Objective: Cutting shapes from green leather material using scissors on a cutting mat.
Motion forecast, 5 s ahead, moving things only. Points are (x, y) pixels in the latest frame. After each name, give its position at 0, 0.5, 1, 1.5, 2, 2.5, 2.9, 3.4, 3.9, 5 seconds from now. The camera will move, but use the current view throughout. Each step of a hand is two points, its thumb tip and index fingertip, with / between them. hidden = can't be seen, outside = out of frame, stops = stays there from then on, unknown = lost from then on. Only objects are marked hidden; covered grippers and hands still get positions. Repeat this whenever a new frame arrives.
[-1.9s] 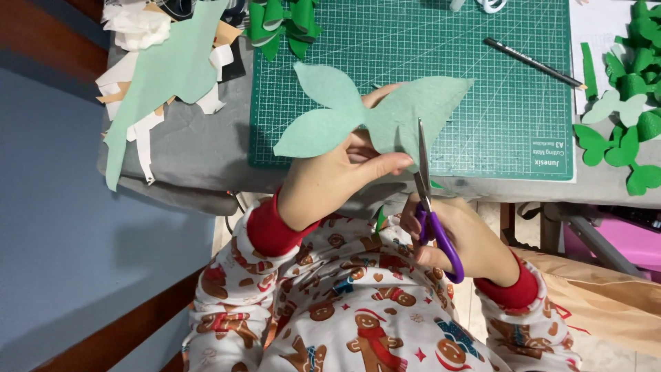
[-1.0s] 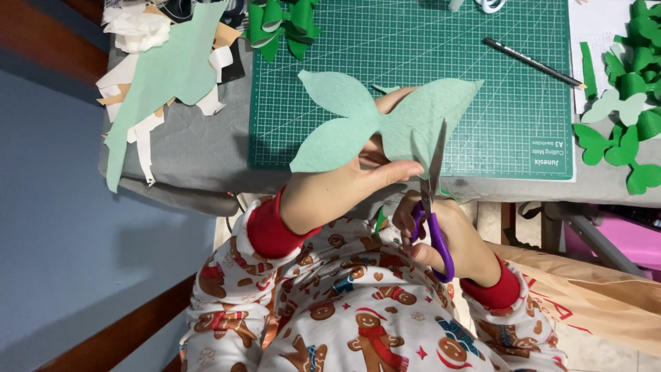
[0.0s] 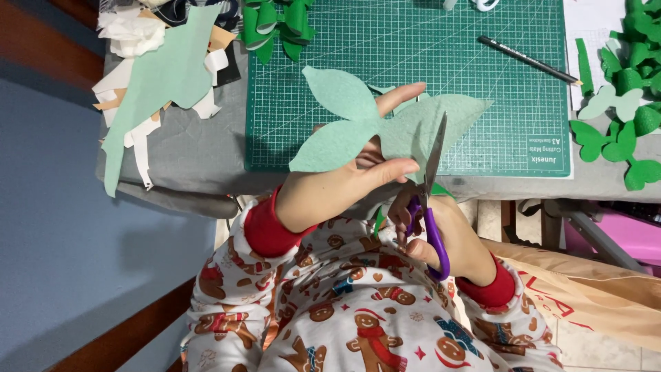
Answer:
purple-handled scissors: (427, 205) (430, 205) (428, 202) (427, 203) (421, 206) (421, 207) (419, 207) (422, 209) (421, 208) (515, 170)
green leather bow cutout: (380, 126) (382, 126) (385, 131) (380, 131) (380, 143) (380, 144) (384, 149) (383, 147) (380, 146) (400, 193)
green leather piece with traced outline: hidden hidden hidden (378, 207) (368, 211) (368, 213) (368, 214) (365, 216) (366, 217) (405, 235)
left hand: (414, 173)/(418, 88) (408, 176)/(416, 86) (408, 171)/(412, 89) (396, 170)/(403, 92) (394, 173)/(408, 99) (390, 176)/(407, 106) (396, 180)/(415, 115) (393, 182)/(415, 119) (391, 182)/(413, 119) (376, 175)/(382, 201)
right hand: (413, 249)/(408, 234) (410, 251)/(426, 242) (415, 247)/(423, 236) (412, 248)/(426, 239) (413, 254)/(421, 235) (412, 253)/(429, 240) (414, 254)/(421, 234) (411, 256)/(432, 239) (410, 251)/(439, 238) (459, 214)/(461, 206)

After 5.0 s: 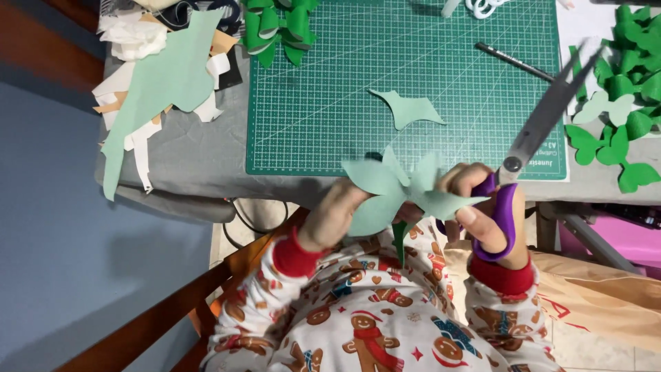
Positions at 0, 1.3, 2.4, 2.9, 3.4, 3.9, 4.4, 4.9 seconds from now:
purple-handled scissors: (512, 167) (437, 187) (409, 195) (403, 189) (400, 191) (397, 190) (395, 202) (394, 202)
green leather bow cutout: (398, 191) (392, 146) (397, 172) (387, 178) (379, 194) (377, 195) (372, 199) (368, 205)
green leather piece with traced outline: (403, 232) (358, 156) (419, 177) (409, 115) (402, 150) stops
left hand: (374, 173)/(380, 198) (398, 164)/(404, 147) (404, 165)/(395, 156) (398, 151)/(393, 149) (390, 167)/(378, 171) (387, 166)/(375, 172) (387, 168)/(378, 172) (379, 170)/(373, 180)
right hand: (456, 211)/(458, 203) (388, 204)/(400, 194) (383, 242)/(374, 219) (375, 232)/(391, 221) (364, 254)/(367, 223) (369, 242)/(365, 220) (369, 245)/(378, 235) (374, 248)/(383, 237)

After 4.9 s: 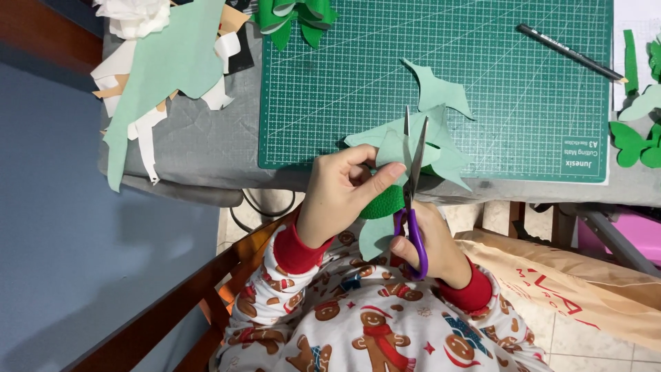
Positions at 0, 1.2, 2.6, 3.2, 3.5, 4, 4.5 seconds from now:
purple-handled scissors: (410, 196) (414, 201) (418, 197) (410, 197) (411, 195) (462, 241) (445, 244)
green leather bow cutout: (384, 199) (376, 204) (373, 213) (374, 211) (375, 210) (367, 218) (367, 240)
green leather piece with traced outline: (426, 145) (424, 148) (421, 148) (419, 148) (419, 148) (413, 152) (413, 152)
left hand: (397, 164)/(390, 173) (395, 166)/(378, 186) (393, 162)/(397, 176) (393, 162)/(398, 173) (391, 162)/(395, 174) (395, 184)/(391, 185) (412, 199)/(420, 202)
right hand: (388, 244)/(396, 232) (395, 246)/(409, 236) (401, 247)/(414, 232) (384, 235)/(406, 235) (385, 227)/(405, 236) (473, 302)/(457, 285) (440, 305)/(449, 270)

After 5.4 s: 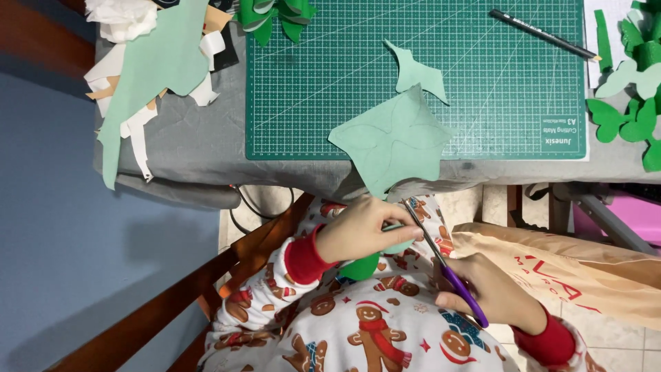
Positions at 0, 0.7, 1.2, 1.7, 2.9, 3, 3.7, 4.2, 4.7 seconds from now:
purple-handled scissors: (442, 263) (472, 212) (496, 202) (495, 197) (497, 169) (499, 160) (460, 228) (411, 216) (412, 211)
green leather bow cutout: (366, 260) (313, 117) hidden hidden hidden hidden hidden hidden hidden
green leather piece with traced outline: (395, 141) (395, 141) (395, 141) (395, 141) (398, 174) (394, 179) (374, 116) (376, 115) (380, 114)
left hand: (415, 233)/(412, 231) (292, 77)/(298, 70) unknown
right hand: (435, 300)/(450, 294) (437, 250)/(454, 244) (453, 234)/(470, 231) (454, 229)/(470, 225) (443, 178)/(460, 188) (446, 175)/(467, 184) (437, 267)/(445, 246) (395, 266)/(402, 242) (392, 256)/(403, 239)

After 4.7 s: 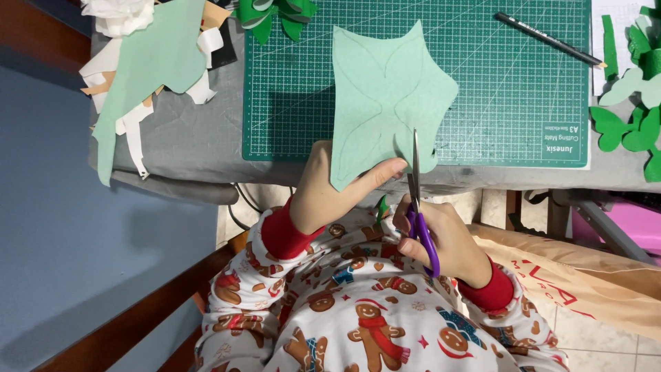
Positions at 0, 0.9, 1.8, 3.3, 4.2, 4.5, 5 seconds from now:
green leather piece with traced outline: (389, 103) (397, 108) (405, 114) (413, 119) (416, 128) stops
left hand: (402, 158)/(389, 162) (412, 163)/(383, 173) (420, 179)/(400, 163) (401, 189)/(384, 188) (399, 197)/(397, 162) (397, 203)/(391, 161) (395, 168)/(396, 107)
right hand: (395, 250)/(406, 234) (391, 247)/(393, 233) (399, 250)/(395, 232) (413, 256)/(412, 241) (415, 258)/(423, 243) (413, 257)/(427, 244) (412, 252)/(418, 237)

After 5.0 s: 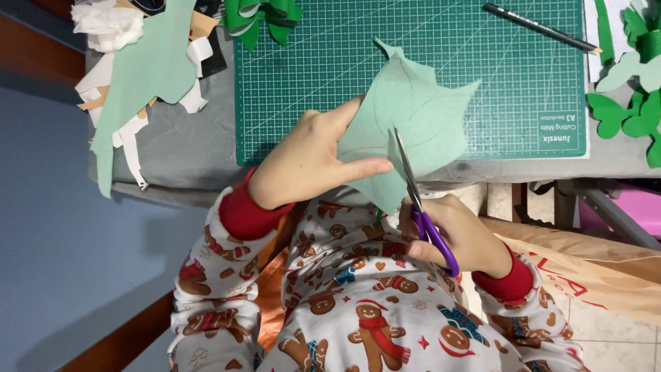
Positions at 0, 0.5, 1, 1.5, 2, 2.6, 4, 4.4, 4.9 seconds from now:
purple-handled scissors: (417, 205) (417, 202) (416, 197) (417, 176) (418, 164) (418, 158) (427, 151) stops
green leather piece with traced outline: (408, 129) (408, 136) (410, 138) (407, 143) (406, 143) (408, 142) (424, 156) (427, 149) (427, 151)
left hand: (386, 168)/(384, 107) (387, 170)/(394, 105) (391, 175)/(397, 100) (393, 158)/(356, 164) (396, 162)/(356, 171) (414, 162)/(363, 182) (408, 159)/(407, 148) (410, 142)/(403, 132) (411, 143)/(399, 155)
right hand: (408, 251)/(415, 236) (405, 248)/(416, 234) (397, 236)/(403, 228) (400, 233)/(395, 223) (395, 228)/(395, 221) (383, 216)/(385, 212) (422, 225)/(421, 218) stops

